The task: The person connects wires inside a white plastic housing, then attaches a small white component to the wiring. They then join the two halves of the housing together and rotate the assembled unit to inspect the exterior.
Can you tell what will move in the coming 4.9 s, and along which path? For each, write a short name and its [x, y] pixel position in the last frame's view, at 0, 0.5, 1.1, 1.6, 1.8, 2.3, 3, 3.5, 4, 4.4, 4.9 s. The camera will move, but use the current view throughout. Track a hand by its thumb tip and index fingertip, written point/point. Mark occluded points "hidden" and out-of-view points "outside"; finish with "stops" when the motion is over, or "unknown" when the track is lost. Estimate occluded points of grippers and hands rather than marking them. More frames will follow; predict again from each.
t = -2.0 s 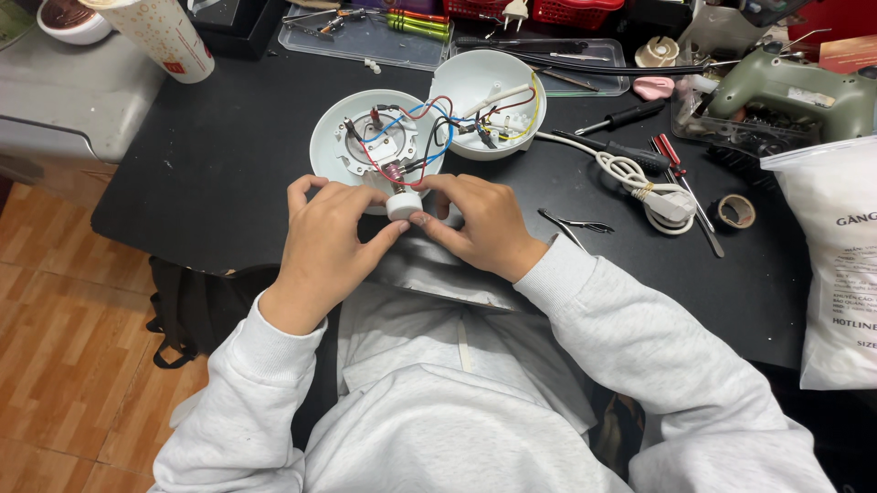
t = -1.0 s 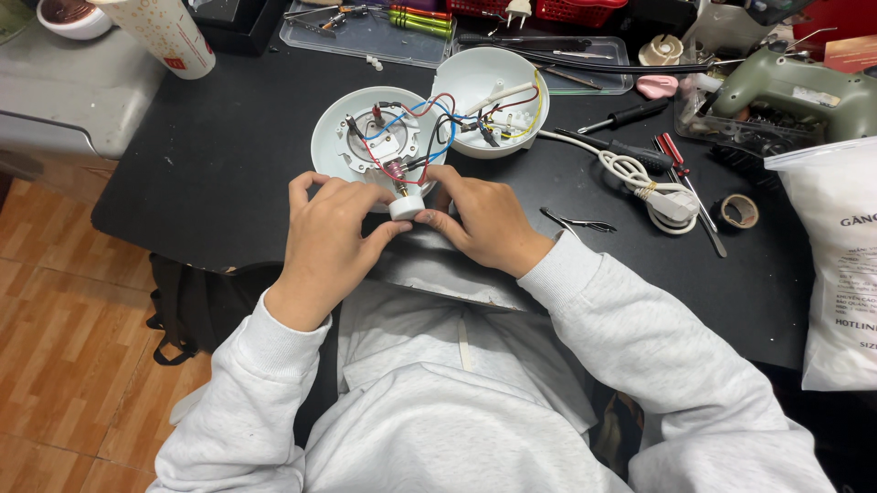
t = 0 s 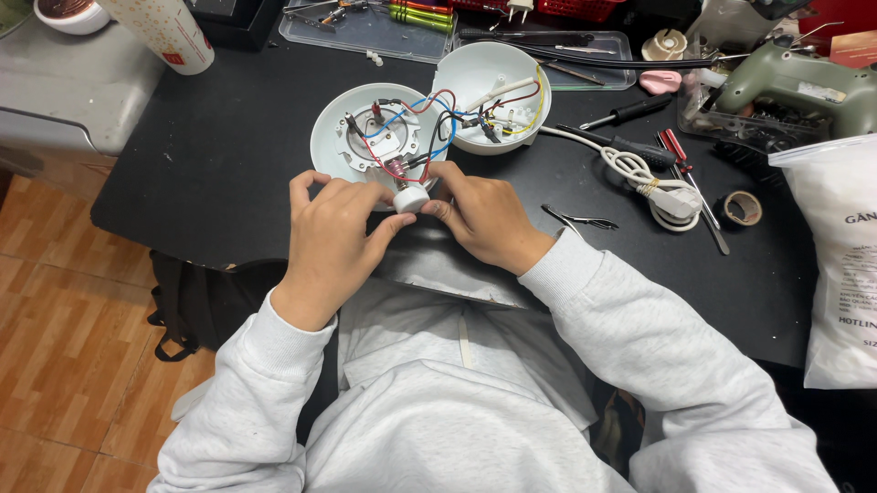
white bowl-shaped housing half with metal plate and wiring: [378, 141] [382, 146] [392, 148] [395, 147] [378, 149] [374, 145] [377, 143] [380, 141] [390, 149] stops
white domed housing half with CE label: [493, 97] [493, 97] [493, 97] [493, 97] [493, 97] [491, 105] [505, 140] [513, 157] [525, 135] [534, 127] [537, 91]
small white round knob: [411, 199] [410, 202] [406, 209] [402, 213] [396, 210] [387, 204] [384, 205] [380, 202] [389, 212] [394, 218] [402, 213]
left hand: [404, 217]/[393, 204] [404, 219]/[387, 194] [401, 229]/[393, 200] [400, 230]/[383, 211] [399, 226]/[379, 211] [394, 207]/[339, 167] [406, 212]/[301, 104] [401, 213]/[302, 101] [404, 222]/[316, 110] stops
right hand: [426, 197]/[426, 176] [425, 201]/[429, 184] [423, 208]/[434, 194] [422, 215]/[428, 195] [456, 178]/[454, 167] [532, 127]/[549, 72] [537, 121]/[553, 87] [551, 133]/[545, 115] [572, 110]/[563, 107] [594, 110]/[569, 76] [602, 81]/[616, 14]

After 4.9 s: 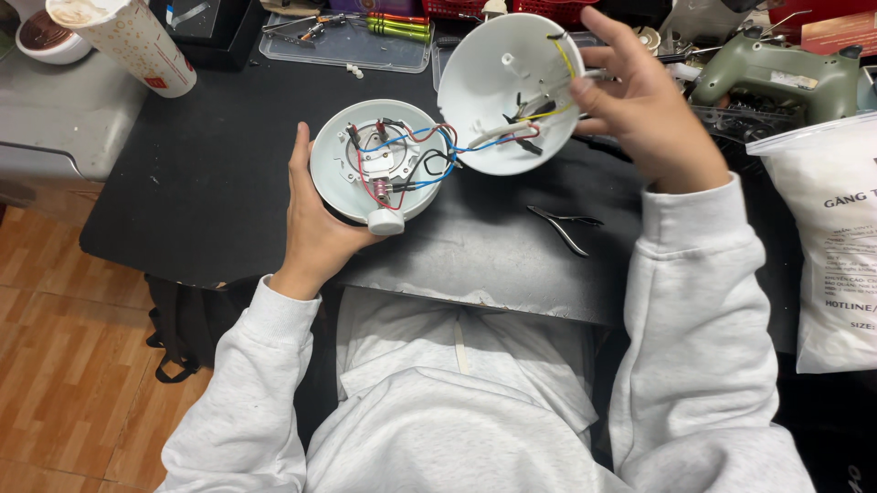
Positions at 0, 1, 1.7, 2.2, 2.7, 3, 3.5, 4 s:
white bowl-shaped housing half with metal plate and wiring: [377, 162] [345, 163] [346, 182] [370, 216] [369, 219] [376, 224] [379, 228] hidden
white domed housing half with CE label: [511, 95] [408, 127] [391, 139] [395, 149] [401, 157] stops
small white round knob: [386, 222] [393, 211] [402, 225] [414, 234] stops
bundled white power cord with plug: hidden [559, 215] [551, 217] [564, 194] [568, 182] [563, 174] [560, 173] [556, 192]
left hand: [399, 228]/[299, 129] [404, 217]/[284, 137] [409, 223]/[291, 138] [416, 233]/[302, 134] [414, 242]/[311, 137] [416, 243]/[306, 140] [416, 242]/[303, 138] [420, 256]/[319, 142]
right hand: [572, 82]/[583, 16] [411, 213]/[413, 182] [411, 201]/[395, 210] [413, 212]/[404, 220] [427, 216]/[419, 214] [436, 199]/[413, 185] [441, 189]/[400, 195] [423, 208]/[386, 206]

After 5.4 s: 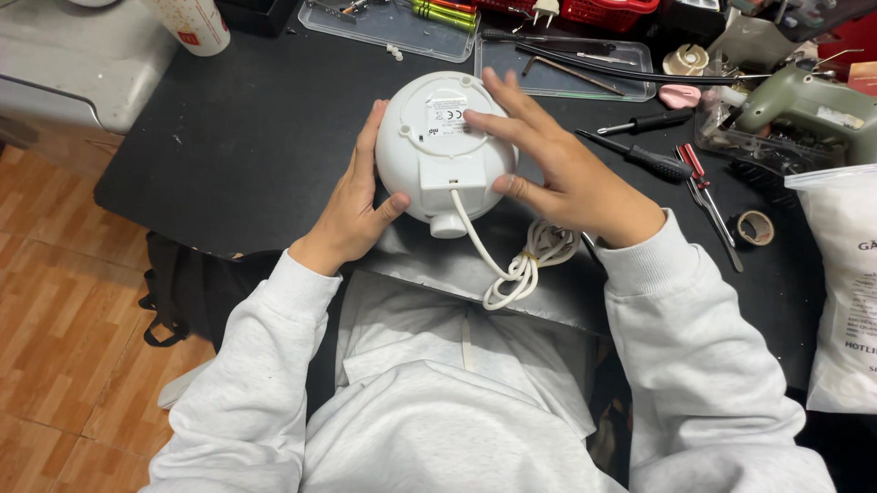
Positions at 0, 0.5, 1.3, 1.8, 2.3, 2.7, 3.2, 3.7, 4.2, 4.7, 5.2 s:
white bowl-shaped housing half with metal plate and wiring: hidden hidden hidden hidden hidden hidden hidden hidden [429, 220] [435, 213] [450, 225]
white domed housing half with CE label: [447, 144] [446, 146] [446, 152] [449, 157] [447, 160] [446, 158] [447, 158] [429, 138] [444, 142] [443, 131] [454, 145]
small white round knob: [448, 226] [448, 227] [474, 229] [487, 228] [496, 227] [492, 227] [498, 225] hidden hidden hidden hidden
bundled white power cord with plug: [530, 263] [530, 263] [532, 266] [537, 268] [540, 268] [538, 269] [540, 269] [552, 255] [559, 240] [554, 237] [565, 236]
left hand: [407, 197]/[378, 105] [415, 198]/[379, 108] [438, 228]/[381, 129] [453, 246]/[393, 120] [458, 252]/[391, 132] [444, 240]/[380, 107] [447, 241]/[379, 112] [450, 220]/[355, 112] [382, 185]/[339, 117] [406, 201]/[388, 121] [441, 226]/[370, 111]
right hand: [492, 181]/[467, 117] [494, 181]/[471, 131] [511, 166]/[476, 131] [483, 131]/[475, 129] [482, 135]/[443, 115] [484, 126]/[453, 83] [483, 120]/[452, 88] [439, 199]/[435, 123] [452, 211]/[459, 119] [451, 193]/[449, 91] [488, 217]/[442, 107]

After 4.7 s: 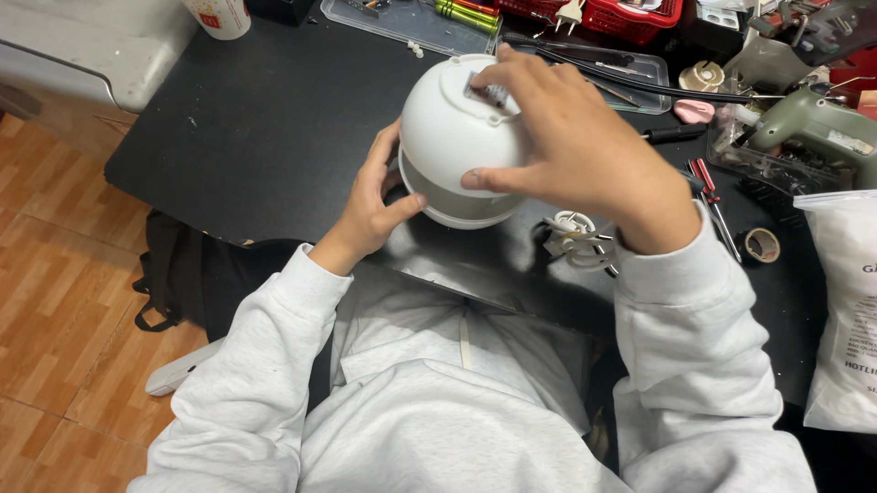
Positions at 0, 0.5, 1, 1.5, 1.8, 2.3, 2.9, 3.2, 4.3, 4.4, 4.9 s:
white bowl-shaped housing half with metal plate and wiring: [459, 208] [470, 222] [468, 227] [449, 228] [466, 226] [486, 191] [468, 218] [496, 240] stops
white domed housing half with CE label: [469, 127] [478, 142] [479, 151] [485, 156] [483, 151] [514, 119] [526, 115] [497, 103] [469, 153] [466, 153] [455, 140]
bundled white power cord with plug: [575, 240] [585, 239] [586, 234] [609, 176] [623, 139] [583, 200] [586, 194] [586, 194] hidden hidden hidden
left hand: [425, 195]/[410, 115] [457, 223]/[393, 104] [460, 233]/[415, 124] [466, 241]/[417, 133] [468, 241]/[417, 129] [437, 198]/[428, 146] [415, 156]/[412, 145] [401, 154]/[406, 125] [466, 252]/[371, 93] [470, 250]/[389, 100] [445, 214]/[377, 100]
right hand: [472, 190]/[477, 88] [506, 216]/[469, 104] [524, 221]/[473, 125] [546, 225]/[486, 135] [468, 214]/[491, 123] [503, 154]/[515, 49] [537, 112]/[524, 53] [517, 98]/[505, 51] [552, 135]/[504, 97] [575, 115]/[525, 92] [575, 165]/[545, 173]

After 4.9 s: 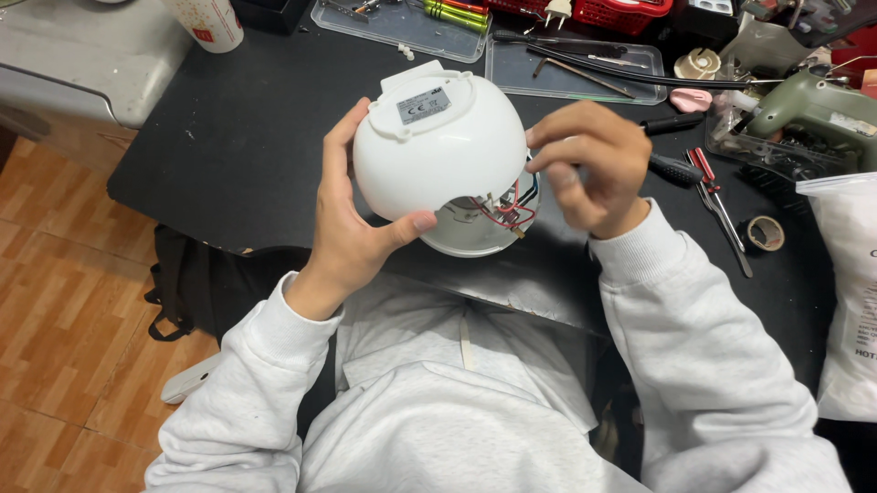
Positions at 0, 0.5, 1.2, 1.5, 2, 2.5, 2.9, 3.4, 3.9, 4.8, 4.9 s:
white bowl-shaped housing half with metal plate and wiring: [471, 230] [467, 231] [462, 233] [462, 236] [456, 248] [469, 252] hidden hidden hidden [456, 252] [455, 253]
white domed housing half with CE label: [440, 141] [445, 142] [444, 139] [448, 145] [465, 164] [461, 170] [465, 179] [464, 182] [463, 181] [456, 172] [450, 173]
bundled white power cord with plug: hidden hidden hidden hidden hidden hidden [430, 95] [422, 97] [425, 96] [496, 78] [495, 78]
left hand: [432, 216]/[361, 105] [437, 215]/[362, 106] [429, 211]/[364, 108] [434, 219]/[364, 114] [476, 251]/[387, 141] [479, 258]/[385, 153] [486, 270]/[395, 167] [492, 267]/[404, 162] [492, 266]/[407, 161] [436, 258]/[395, 106] [435, 257]/[396, 107]
right hand: [560, 161]/[533, 170] [510, 216]/[536, 173] [508, 220]/[543, 176] [511, 218]/[496, 207] [504, 207]/[520, 215] [516, 242]/[540, 224] [488, 227]/[554, 173] [479, 240]/[526, 143] [477, 240]/[529, 149] [491, 239]/[512, 147] [487, 245]/[517, 154]

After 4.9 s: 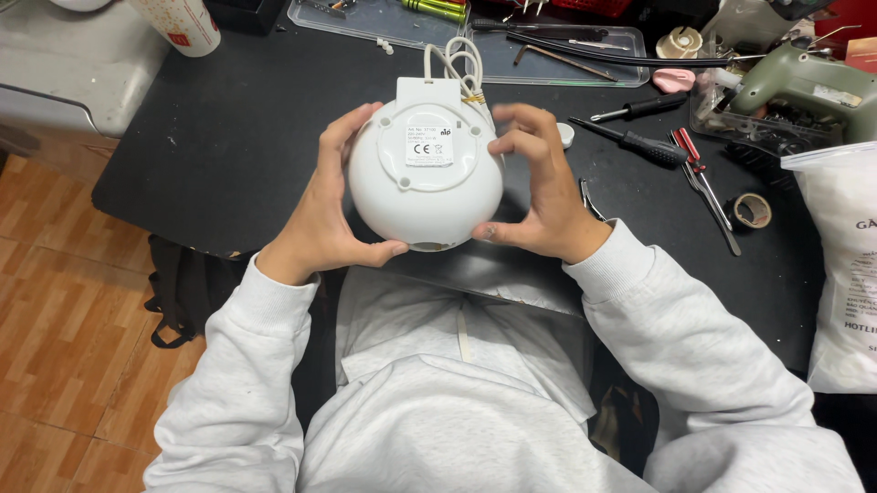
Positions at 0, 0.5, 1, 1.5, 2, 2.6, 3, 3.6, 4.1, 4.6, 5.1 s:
bundled white power cord with plug: [460, 68] [446, 70] [443, 69] [444, 71] [441, 75] stops
left hand: [416, 251]/[368, 103] [424, 254]/[379, 117] [426, 248]/[386, 121] [420, 243]/[382, 119] [419, 246]/[379, 119] [417, 250]/[379, 124] [412, 267]/[373, 113] [420, 264]/[373, 116] [411, 268]/[372, 122] [403, 222]/[377, 112] [421, 266]/[395, 140]
right hand: [467, 237]/[492, 145] [477, 232]/[471, 124] [482, 216]/[474, 140] [479, 215]/[471, 136] [481, 211]/[466, 140] [476, 214]/[462, 147] [472, 220]/[464, 152] stops

